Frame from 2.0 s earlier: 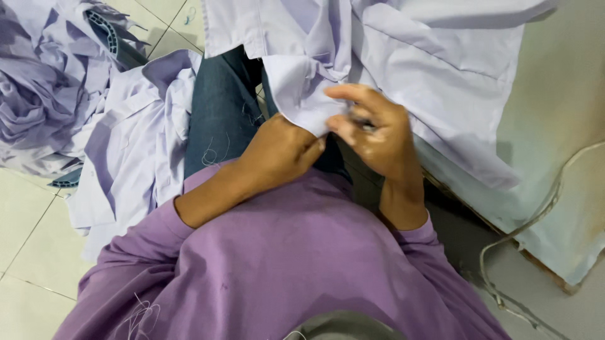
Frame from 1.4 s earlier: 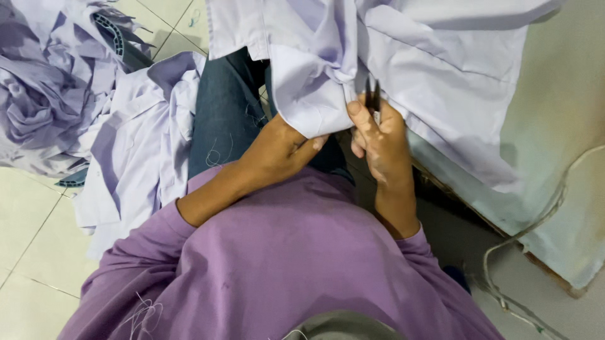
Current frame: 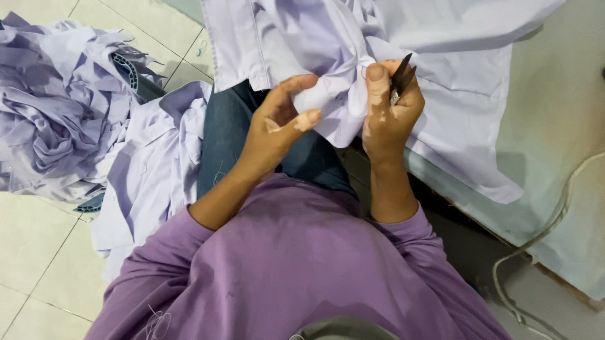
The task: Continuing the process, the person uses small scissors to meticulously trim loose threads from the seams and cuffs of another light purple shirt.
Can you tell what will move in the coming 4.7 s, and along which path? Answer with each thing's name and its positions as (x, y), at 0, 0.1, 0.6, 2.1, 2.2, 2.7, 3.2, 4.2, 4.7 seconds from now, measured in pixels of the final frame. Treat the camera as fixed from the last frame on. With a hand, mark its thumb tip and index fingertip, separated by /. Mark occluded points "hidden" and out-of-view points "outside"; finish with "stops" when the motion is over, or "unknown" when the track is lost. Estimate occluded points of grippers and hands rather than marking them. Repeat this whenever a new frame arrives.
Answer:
small black thread snips: (400, 79) (397, 78) (370, 74) (372, 126) (371, 126) (348, 187) (372, 129) (374, 129) (390, 168)
left hand: (316, 114)/(313, 82) (316, 107)/(299, 73) (304, 82)/(312, 80) (335, 108)/(332, 99) (335, 109)/(332, 100) (327, 107)/(325, 96) (324, 107)/(321, 102) (330, 116)/(328, 102) (325, 113)/(325, 97)
right hand: (377, 66)/(373, 77) (372, 66)/(367, 74) (355, 60)/(350, 52) (357, 122)/(365, 122) (361, 120)/(367, 122) (325, 183)/(326, 176) (355, 129)/(367, 123) (346, 135)/(361, 125) (357, 177)/(365, 150)

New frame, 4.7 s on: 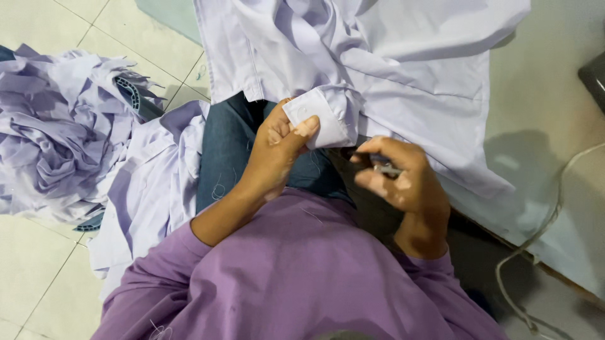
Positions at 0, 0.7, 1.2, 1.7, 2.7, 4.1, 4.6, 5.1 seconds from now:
light purple shirt: (352, 52) (361, 30) (363, 17) (358, 34) stops
small black thread snips: (380, 167) (369, 139) (372, 156) (366, 153) (344, 120) (350, 122) (349, 124) (356, 118)
left hand: (316, 118)/(316, 104) (320, 118)/(321, 102) (332, 134)/(343, 110) (324, 133)/(338, 107) (323, 127)/(337, 115) (329, 127)/(339, 115) (326, 130)/(339, 126) (325, 130)/(339, 123)
right hand: (349, 177)/(355, 151) (350, 148)/(355, 135) (338, 149)/(349, 155) (336, 160)/(334, 155) (345, 122)/(340, 105) (353, 133)/(354, 108) (352, 133)/(352, 109) (354, 125)/(356, 101)

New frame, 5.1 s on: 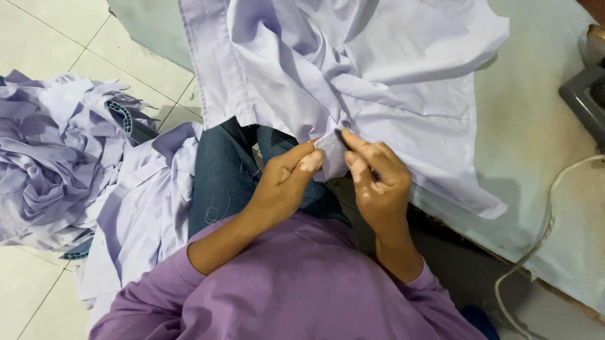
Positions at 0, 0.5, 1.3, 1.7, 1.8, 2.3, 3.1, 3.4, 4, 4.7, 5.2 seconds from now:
small black thread snips: (347, 144) (392, 188) (381, 160) (372, 134) (363, 139) (365, 136) (371, 141) (420, 201) (389, 185) (353, 151) (348, 149)
left hand: (317, 155)/(331, 148) (312, 154)/(323, 143) (284, 141)/(299, 132) (263, 137)/(277, 134) (261, 136)/(276, 133) (293, 147)/(304, 138) (310, 137)/(317, 134) (304, 132)/(312, 136) (320, 132)/(334, 125) (314, 130)/(326, 129) (319, 134)/(332, 126)
right hand: (346, 151)/(346, 128) (348, 175)/(346, 176) (354, 158)/(340, 164) (345, 132)/(339, 127) (335, 140)/(332, 131) (344, 140)/(332, 142) (337, 133)/(337, 131) (403, 228)/(391, 231) (357, 187)/(352, 183) (340, 154)/(351, 143) (337, 148)/(345, 143)

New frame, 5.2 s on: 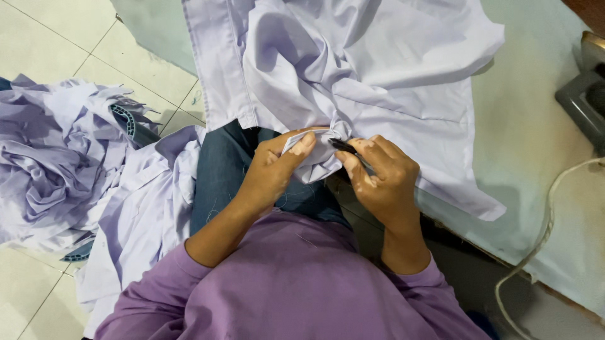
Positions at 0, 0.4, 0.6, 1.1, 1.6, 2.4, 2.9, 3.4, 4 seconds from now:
light purple shirt: (342, 72) (343, 71) (345, 74) (343, 84) (340, 80) (340, 74) (330, 70) (338, 74) (353, 77)
small black thread snips: (350, 151) (350, 161) (393, 236) (335, 126) (355, 133) (329, 174) (356, 156) (354, 188) (555, 180)
left hand: (321, 136)/(333, 129) (320, 131)/(331, 130) (293, 115)/(303, 128) (252, 104)/(287, 108) (265, 150)/(275, 124) (215, 138)/(197, 130) (231, 148)/(234, 156) (321, 168)/(319, 152) (294, 99)/(296, 75)
right hand: (338, 150)/(346, 145) (323, 161)/(337, 144) (329, 168)/(329, 156) (325, 124)/(316, 138) (315, 141)/(330, 141) (299, 164)/(317, 164) (342, 137)/(348, 135) (330, 172)/(341, 147) (520, 161)/(504, 174)

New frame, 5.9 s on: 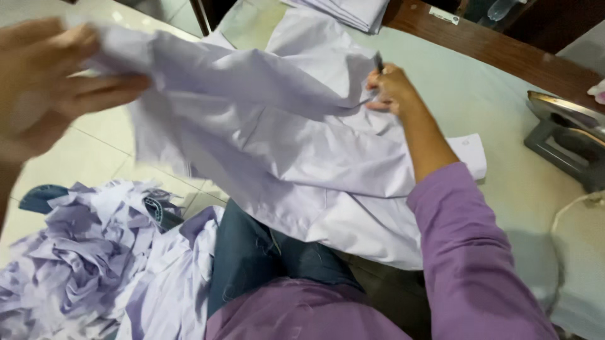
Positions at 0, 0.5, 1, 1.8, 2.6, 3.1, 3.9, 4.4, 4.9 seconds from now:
light purple shirt: (302, 137) (354, 61) (350, 82) (339, 94) (330, 107) (343, 117) (334, 135) (331, 136) (326, 132)
small black thread snips: (379, 66) (482, 93) outside (454, 116) (472, 110) (426, 115) (354, 179) (342, 196) (388, 165)
left hand: (23, 148)/(58, 30) (189, 5)/(201, 2) (192, 89)/(192, 87) (283, 37)/(270, 31) (246, 114)/(271, 92) (312, 129)/(296, 109) (332, 196)/(337, 183) (322, 188)/(329, 179) (318, 190)/(324, 170)
right hand: (368, 82)/(370, 75) outside/(461, 7) (562, 129)/(570, 117) (449, 117)/(452, 117) (469, 108)/(460, 116) (417, 116)/(404, 121) (336, 187)/(327, 178) (329, 213)/(328, 201) (371, 168)/(373, 178)

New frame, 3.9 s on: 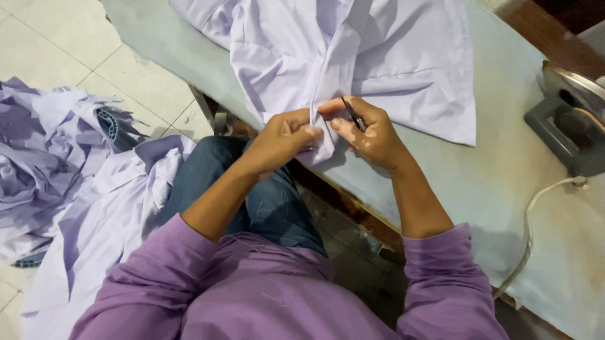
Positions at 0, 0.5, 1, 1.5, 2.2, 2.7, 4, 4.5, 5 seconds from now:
light purple shirt: (340, 57) (336, 60) (330, 57) (335, 51) (340, 50) (321, 62) (321, 79) (308, 81) (307, 81)
small black thread snips: (354, 115) (335, 134) (396, 104) (382, 91) (387, 94) (374, 138) (335, 163) (342, 171) (338, 156)
left hand: (323, 133)/(332, 120) (314, 125)/(323, 117) (309, 126)/(319, 107) (311, 105)/(325, 88) (297, 123)/(298, 112) (295, 121)/(305, 109) (278, 227)/(297, 220) (291, 169)/(287, 154) (250, 150)/(258, 157)
right hand: (331, 121)/(323, 109) (316, 152)/(318, 138) (376, 104)/(374, 119) (351, 101)/(359, 91) (377, 100)/(371, 88) (347, 123)/(370, 100) (309, 166)/(309, 159) (313, 177)/(313, 161) (311, 156)/(312, 144)

